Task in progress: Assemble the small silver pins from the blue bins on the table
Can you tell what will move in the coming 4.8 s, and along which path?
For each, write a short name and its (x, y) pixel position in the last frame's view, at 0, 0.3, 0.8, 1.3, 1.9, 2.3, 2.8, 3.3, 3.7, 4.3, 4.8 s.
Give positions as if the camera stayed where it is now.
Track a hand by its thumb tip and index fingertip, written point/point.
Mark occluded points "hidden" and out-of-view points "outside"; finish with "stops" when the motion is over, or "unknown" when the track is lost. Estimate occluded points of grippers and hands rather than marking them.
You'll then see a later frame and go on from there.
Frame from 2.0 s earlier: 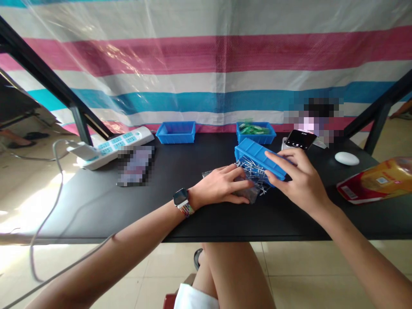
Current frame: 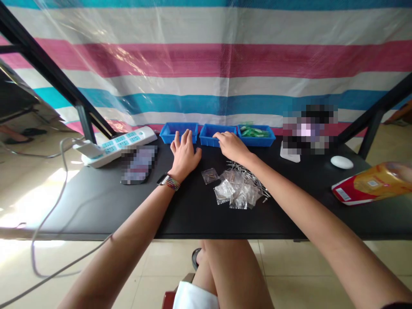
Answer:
blue plastic bin: (256, 136) (256, 136) (256, 136) (256, 136) (258, 136) (256, 136) (261, 132) (267, 127) (272, 175) (298, 177) (282, 164)
left hand: (198, 148)/(194, 131) (198, 148)/(198, 135) (197, 149)/(201, 138) (197, 149)/(201, 137) (201, 149)/(205, 134) (202, 150)/(208, 137) (202, 150)/(208, 137) (205, 150)/(209, 136) (221, 161)/(227, 155) (242, 202)/(254, 177) (243, 204)/(254, 169)
right hand: (221, 142)/(213, 139) (223, 142)/(214, 140) (225, 142)/(216, 140) (225, 141)/(216, 140) (250, 126)/(242, 120) (260, 130)/(254, 128) (269, 124)/(260, 126) (271, 123)/(269, 124) (288, 167)/(285, 171) (323, 175)/(312, 168) (288, 172)/(280, 157)

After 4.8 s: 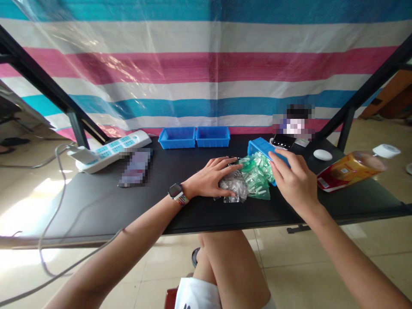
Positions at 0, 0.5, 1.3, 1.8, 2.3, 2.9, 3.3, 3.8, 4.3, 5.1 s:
blue plastic bin: (268, 159) (283, 155) (293, 144) (251, 134) (248, 136) stops
left hand: (236, 198)/(245, 165) (237, 198)/(247, 169) (237, 197)/(245, 170) (237, 193)/(244, 165) (236, 191)/(244, 166) (237, 192)/(245, 168) (236, 192)/(244, 168) (236, 191)/(244, 168) (230, 167)/(233, 156) (241, 196)/(241, 164)
right hand: (274, 166)/(266, 153) (285, 169)/(277, 156) (298, 153)/(294, 140) (258, 120)/(256, 124) (250, 129)/(247, 127) (239, 137)/(231, 134) (238, 137)/(229, 133) (242, 132)/(233, 126) (284, 189)/(287, 167) (249, 172)/(246, 156)

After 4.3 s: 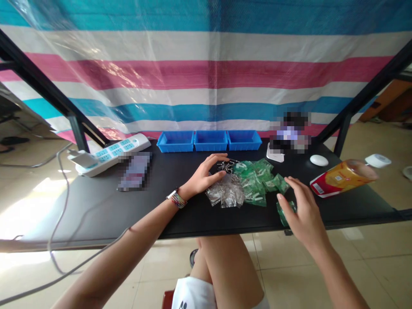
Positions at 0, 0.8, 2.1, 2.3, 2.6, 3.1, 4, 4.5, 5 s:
pile of small plastic bags and pins: (240, 184) (237, 182) (221, 184) (221, 180) (218, 175) (221, 174) (219, 180) (217, 182) (214, 184)
left hand: (228, 173)/(231, 162) (238, 202)/(239, 169) (222, 200)/(222, 171) (220, 192)/(220, 169) (218, 178)/(216, 168) (217, 163)/(206, 171) (215, 179)/(213, 159) (217, 171)/(216, 154) (218, 174)/(216, 161)
right hand: (279, 196)/(283, 174) (247, 177)/(244, 161) (226, 203)/(220, 170) (225, 192)/(219, 172) (220, 177)/(219, 173) (221, 164)/(222, 164) (228, 211)/(232, 175) (230, 184)/(233, 156) (223, 180)/(218, 162)

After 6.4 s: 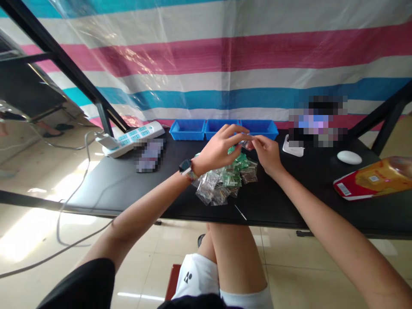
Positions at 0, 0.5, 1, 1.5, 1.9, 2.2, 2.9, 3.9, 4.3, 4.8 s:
small clear plastic bag: (247, 142) (246, 142) (256, 133) (257, 133) (256, 134) (253, 135) (245, 141) (235, 142) (204, 124) (196, 128)
small silver pin: (240, 211) (238, 213) (242, 200) (246, 188) hidden hidden hidden hidden hidden hidden
left hand: (240, 151)/(254, 145) (249, 225)/(254, 192) (268, 198)/(272, 172) (248, 192)/(254, 182) (240, 174)/(251, 167) (241, 170)/(245, 168) (226, 87)/(228, 87) (231, 147)/(238, 143) (204, 123)/(204, 130) (189, 125)/(181, 117)
right hand: (251, 137)/(248, 146) (251, 137)/(247, 145) (264, 130)/(260, 137) (263, 130)/(259, 136) (261, 130)/(259, 138) (259, 130)/(257, 138) (251, 138)/(250, 137) (240, 146)/(240, 150) (236, 159)/(234, 155) (241, 148)/(239, 151)

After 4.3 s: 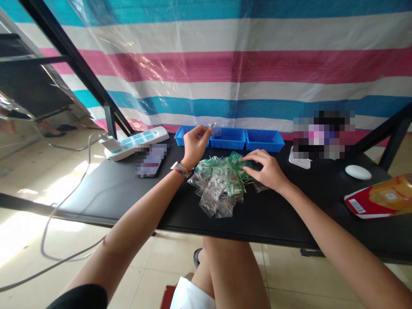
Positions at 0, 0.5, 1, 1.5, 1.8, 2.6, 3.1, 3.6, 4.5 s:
small clear plastic bag: (213, 130) (204, 133) (195, 136) stops
small green plastic bag: hidden (240, 158) (249, 153) (245, 152) (248, 153) (245, 156) (267, 140) stops
left hand: (212, 129)/(212, 136) (196, 130)/(188, 122) (237, 158)/(251, 149) (243, 154)/(239, 161) (233, 150)/(245, 135) (241, 156)/(232, 166) (235, 165)/(237, 155) (232, 155)/(234, 157) (243, 157)/(240, 157)
right hand: (244, 167)/(241, 162) (249, 156)/(248, 159) (258, 149)/(257, 150) (247, 159)/(246, 157) (249, 157)/(249, 159) (248, 159)/(250, 162) (268, 141)/(267, 139) (248, 157)/(246, 153) (253, 151)/(245, 154)

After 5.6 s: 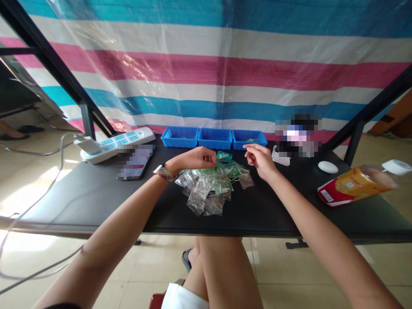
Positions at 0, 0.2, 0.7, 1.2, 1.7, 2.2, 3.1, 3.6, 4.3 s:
small clear plastic bag: hidden hidden (224, 157) (229, 151) (221, 141) (207, 139) (182, 136) stops
small green plastic bag: hidden hidden hidden hidden hidden hidden (228, 157) (230, 156) (250, 136)
left hand: (213, 165)/(213, 168) (215, 151)/(212, 152) (226, 152)/(224, 147) (221, 156)/(228, 144) (219, 142)/(219, 143) (204, 134)/(204, 138) (228, 153)/(230, 145) (229, 152)/(232, 152) (221, 158)/(224, 154)
right hand: (246, 147)/(245, 147) (243, 148)/(242, 147) (233, 162)/(225, 156) (233, 155)/(231, 146) (233, 155)/(230, 149) (233, 160)/(230, 161) (233, 162)/(227, 154) (235, 154)/(235, 157) (251, 139)/(251, 139)

